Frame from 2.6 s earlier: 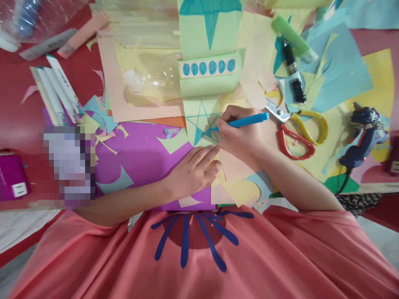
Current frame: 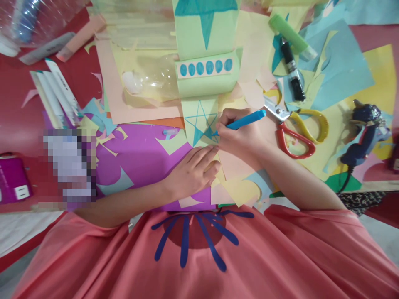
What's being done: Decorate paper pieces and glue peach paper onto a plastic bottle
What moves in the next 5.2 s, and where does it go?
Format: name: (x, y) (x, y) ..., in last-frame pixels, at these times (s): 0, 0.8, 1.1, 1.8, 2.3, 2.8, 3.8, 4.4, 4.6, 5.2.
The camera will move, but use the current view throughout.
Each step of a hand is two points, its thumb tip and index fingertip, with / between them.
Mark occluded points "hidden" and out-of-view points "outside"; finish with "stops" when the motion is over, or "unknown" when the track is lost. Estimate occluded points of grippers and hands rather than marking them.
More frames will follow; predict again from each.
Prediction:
blue marker pen: (241, 123) (249, 121) (243, 122) stops
right hand: (219, 127)/(232, 132) (222, 124)/(227, 126) (213, 120)/(231, 129) (217, 130)/(231, 135) (214, 123)/(230, 132) (216, 130)/(229, 134) (218, 128)/(231, 133) (220, 131)/(233, 133) (222, 135)/(231, 135) (220, 134)/(231, 134)

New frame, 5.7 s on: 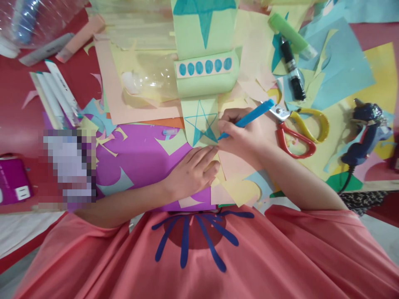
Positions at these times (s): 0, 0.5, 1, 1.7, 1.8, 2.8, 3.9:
blue marker pen: (247, 120) (244, 121) (228, 123) stops
plastic bottle with star-decorated green paper wings: (197, 76) (197, 76) (197, 82) (198, 88) stops
left hand: (213, 173)/(215, 164) (213, 175)/(216, 165) (201, 156)/(211, 154) (191, 136)/(194, 117) stops
right hand: (218, 127)/(231, 134) (216, 117)/(221, 121) (209, 123)/(208, 120) (206, 124)/(209, 125) (205, 124)/(209, 125) (204, 122)/(210, 124) (207, 123)/(212, 125)

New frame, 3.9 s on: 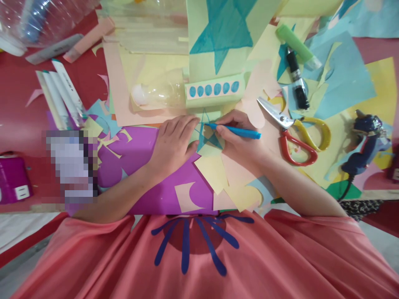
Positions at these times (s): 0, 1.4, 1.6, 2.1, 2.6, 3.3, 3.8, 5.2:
right hand: (213, 128)/(218, 130) (210, 133)/(217, 139) (209, 136)/(218, 143) (215, 127)/(219, 129) (210, 138)/(221, 143) (213, 130)/(220, 136) (213, 133)/(220, 140) (212, 134)/(225, 142)

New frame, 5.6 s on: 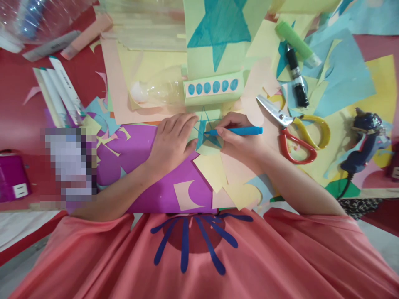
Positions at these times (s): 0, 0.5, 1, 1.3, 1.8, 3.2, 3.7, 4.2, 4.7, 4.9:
blue marker pen: (234, 132) (241, 127) (236, 126) (235, 130) (235, 128) (238, 131) (238, 131) (238, 130) stops
right hand: (210, 131)/(219, 137) (219, 122)/(227, 130) (216, 122)/(223, 129) (211, 130)/(220, 136) (215, 123)/(222, 130) (210, 129)/(223, 137) (213, 132)/(224, 139) (213, 132)/(223, 138) (213, 131)/(223, 137) (216, 126)/(223, 133)

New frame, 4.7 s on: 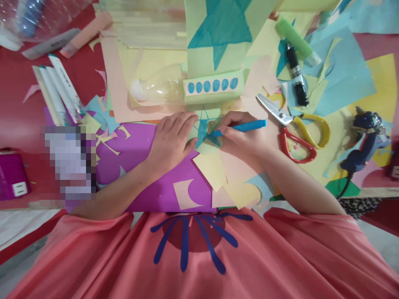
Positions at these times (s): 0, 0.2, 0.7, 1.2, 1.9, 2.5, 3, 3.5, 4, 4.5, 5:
right hand: (213, 129)/(222, 136) (215, 124)/(223, 132) (216, 124)/(223, 132) (217, 123)/(224, 132) (220, 118)/(224, 126) (219, 118)/(224, 127) (217, 119)/(226, 130) (220, 122)/(220, 128) (224, 119)/(220, 125) (221, 123)/(220, 131) (222, 122)/(219, 130)

